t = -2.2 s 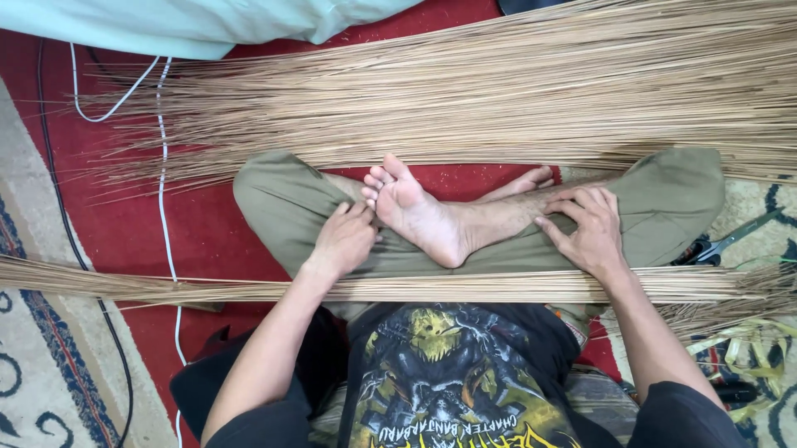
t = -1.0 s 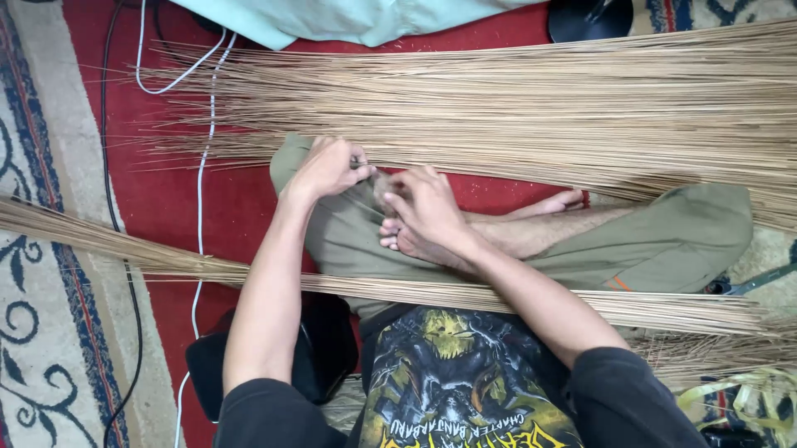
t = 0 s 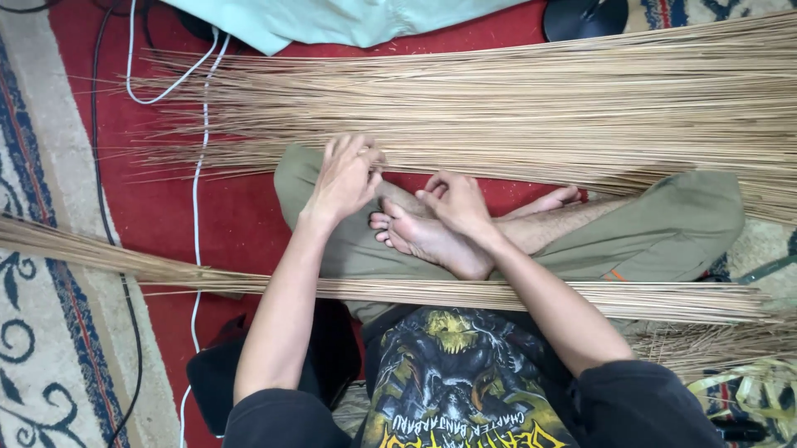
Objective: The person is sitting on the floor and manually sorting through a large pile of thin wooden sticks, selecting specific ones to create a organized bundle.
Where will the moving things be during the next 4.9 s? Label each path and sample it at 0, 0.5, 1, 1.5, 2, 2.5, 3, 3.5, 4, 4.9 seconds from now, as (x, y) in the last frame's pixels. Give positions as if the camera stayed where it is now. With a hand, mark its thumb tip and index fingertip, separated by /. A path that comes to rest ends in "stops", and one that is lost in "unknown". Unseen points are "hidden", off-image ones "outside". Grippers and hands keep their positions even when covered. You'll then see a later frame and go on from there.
thin wooden stick: hidden hidden hidden hidden hidden hidden hidden hidden (487, 134) (452, 256)
left hand: (377, 174)/(382, 166) (447, 201)/(451, 198) (361, 155)/(336, 154) (353, 159)/(335, 154) (353, 153)/(337, 148) (437, 170)/(438, 148) (443, 144)/(442, 139) (443, 133)/(444, 131) (435, 140)/(438, 134) (427, 262)/(430, 258)
right hand: (423, 199)/(425, 194) (633, 204)/(628, 198) (660, 179)/(671, 182) (695, 179)/(702, 170) (718, 164)/(721, 161) (552, 162)/(550, 152) (540, 141)/(542, 140) (542, 138)/(545, 138) (563, 140)/(565, 138) (512, 261)/(511, 256)

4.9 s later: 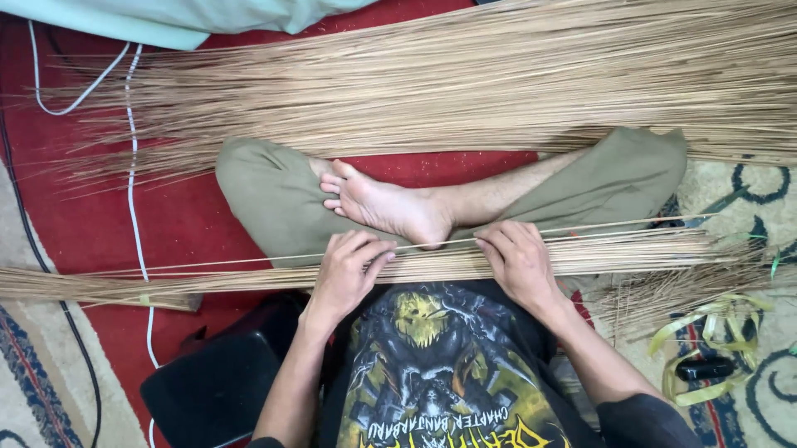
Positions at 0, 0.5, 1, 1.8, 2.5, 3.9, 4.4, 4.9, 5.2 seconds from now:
thin wooden stick: hidden hidden hidden hidden hidden (420, 182) (425, 222) (429, 243) (427, 251)
left hand: (393, 255)/(395, 250) (378, 263)/(382, 257) (389, 242)/(390, 229) (377, 115)/(377, 109) (379, 117)/(380, 117) (363, 202)/(353, 191) (394, 227)/(398, 220) (396, 244)/(392, 242) (400, 252)/(393, 249)
right hand: (476, 241)/(475, 237) (457, 251)/(458, 250) (465, 236)/(465, 229) (500, 99)/(500, 88) (503, 103)/(503, 96) (535, 160)/(527, 160) (485, 219)/(481, 215) (480, 245)/(480, 241) (476, 252)/(474, 247)

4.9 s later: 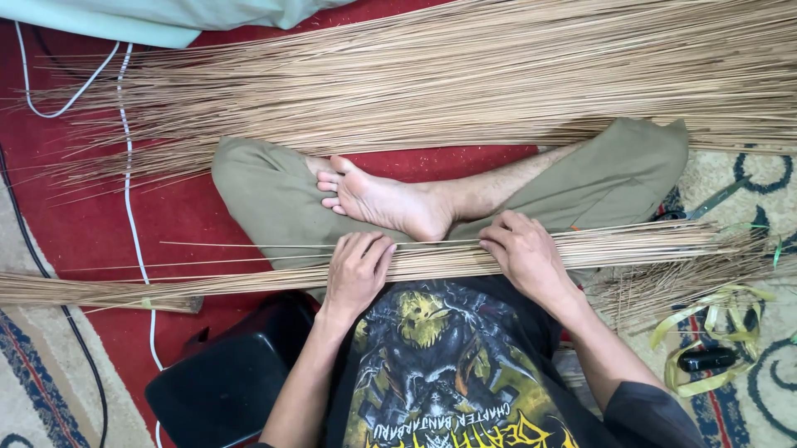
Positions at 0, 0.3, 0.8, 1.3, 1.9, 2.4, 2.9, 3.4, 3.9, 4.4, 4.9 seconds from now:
thin wooden stick: hidden hidden hidden hidden hidden hidden hidden (434, 91) (424, 157) (400, 244) (415, 261)
left hand: (396, 244)/(392, 241) (400, 252)/(394, 249) (391, 197)/(383, 195) (394, 102)/(393, 102) (388, 109)/(388, 107) (391, 108)/(392, 108) (394, 103)/(393, 104) (387, 104)/(387, 102) (323, 175)/(319, 172) (379, 250)/(377, 243) (386, 264)/(382, 259)
right hand: (482, 244)/(481, 240) (478, 251)/(476, 246) (495, 210)/(494, 200) (500, 91)/(498, 84) (494, 89)/(496, 86) (493, 88)/(496, 88) (493, 87)/(496, 86) (528, 80)/(523, 78) (541, 144)/(534, 140) (488, 239)/(477, 236) (473, 260)/(466, 256)

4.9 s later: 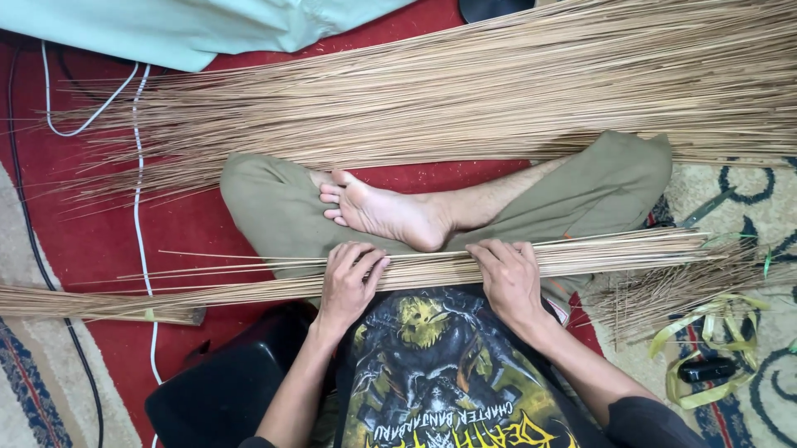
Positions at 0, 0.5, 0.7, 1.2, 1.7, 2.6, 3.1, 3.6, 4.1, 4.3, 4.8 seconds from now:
bundle of thin wooden sticks: (423, 271) (426, 277) (426, 278) (431, 286) (431, 286) (431, 286) (431, 286) (431, 286) (431, 286) (431, 286) (420, 278)
thin wooden stick: hidden hidden hidden hidden hidden hidden (451, 102) (447, 137) (427, 206) (415, 224) (413, 260)
left hand: (389, 258)/(385, 253) (402, 272)/(381, 270) (395, 261)/(373, 277) (394, 206)/(384, 205) (393, 119)/(396, 113) (401, 114)/(400, 116) (401, 115)/(402, 113) (334, 156)/(337, 154) (397, 212)/(400, 205) (379, 228)/(382, 225) (377, 273)/(379, 270)
right hand: (474, 253)/(467, 250) (465, 268)/(463, 265) (463, 272)/(461, 268) (483, 215)/(483, 206) (495, 109)/(492, 105) (496, 100)/(498, 98) (503, 102)/(506, 96) (553, 122)/(552, 113) (498, 193)/(495, 191) (494, 222)/(493, 217) (482, 266)/(481, 261)

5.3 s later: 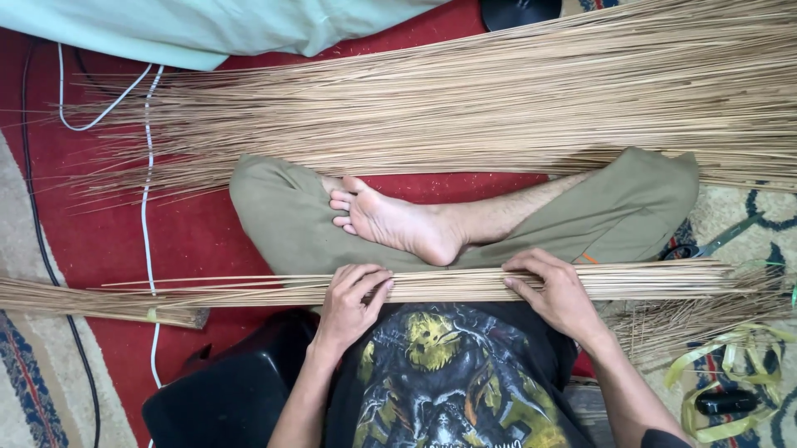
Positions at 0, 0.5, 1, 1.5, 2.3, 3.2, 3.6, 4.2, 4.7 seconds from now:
thin wooden stick: hidden hidden hidden hidden hidden (445, 113) (441, 134) (424, 218) (419, 266)
left hand: (391, 282)/(391, 277) (394, 244)/(397, 242) (403, 144)/(403, 139) (398, 112)/(398, 111) (399, 119)/(399, 118) (397, 123)/(401, 118) (344, 153)/(346, 149) (409, 223)/(410, 213) (404, 267)/(409, 264)
right hand: (507, 283)/(503, 273) (509, 256)/(504, 251) (505, 153)/(502, 143) (512, 99)/(513, 95) (509, 98)/(509, 100) (547, 98)/(543, 97) (571, 116)/(569, 118) (499, 215)/(495, 210) (483, 264)/(483, 257)

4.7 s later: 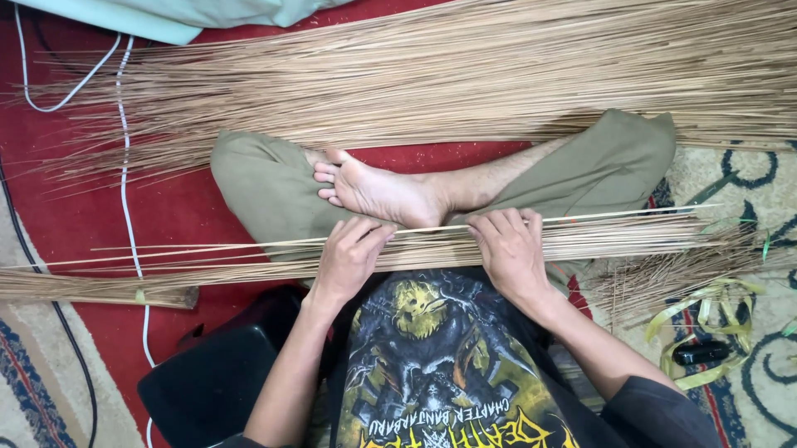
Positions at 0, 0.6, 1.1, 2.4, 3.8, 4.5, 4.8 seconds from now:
left hand: (390, 233)/(395, 230) (395, 244)/(396, 241) (399, 245)/(399, 240) (403, 108)/(403, 104) (398, 88)/(399, 91) (396, 97)/(397, 95) (390, 105)/(390, 103)
right hand: (467, 226)/(467, 221) (477, 240)/(478, 236) (474, 245)/(480, 234) (491, 101)/(495, 80) (491, 70)/(494, 72) (494, 77)/(498, 79) (495, 89)/(501, 85)

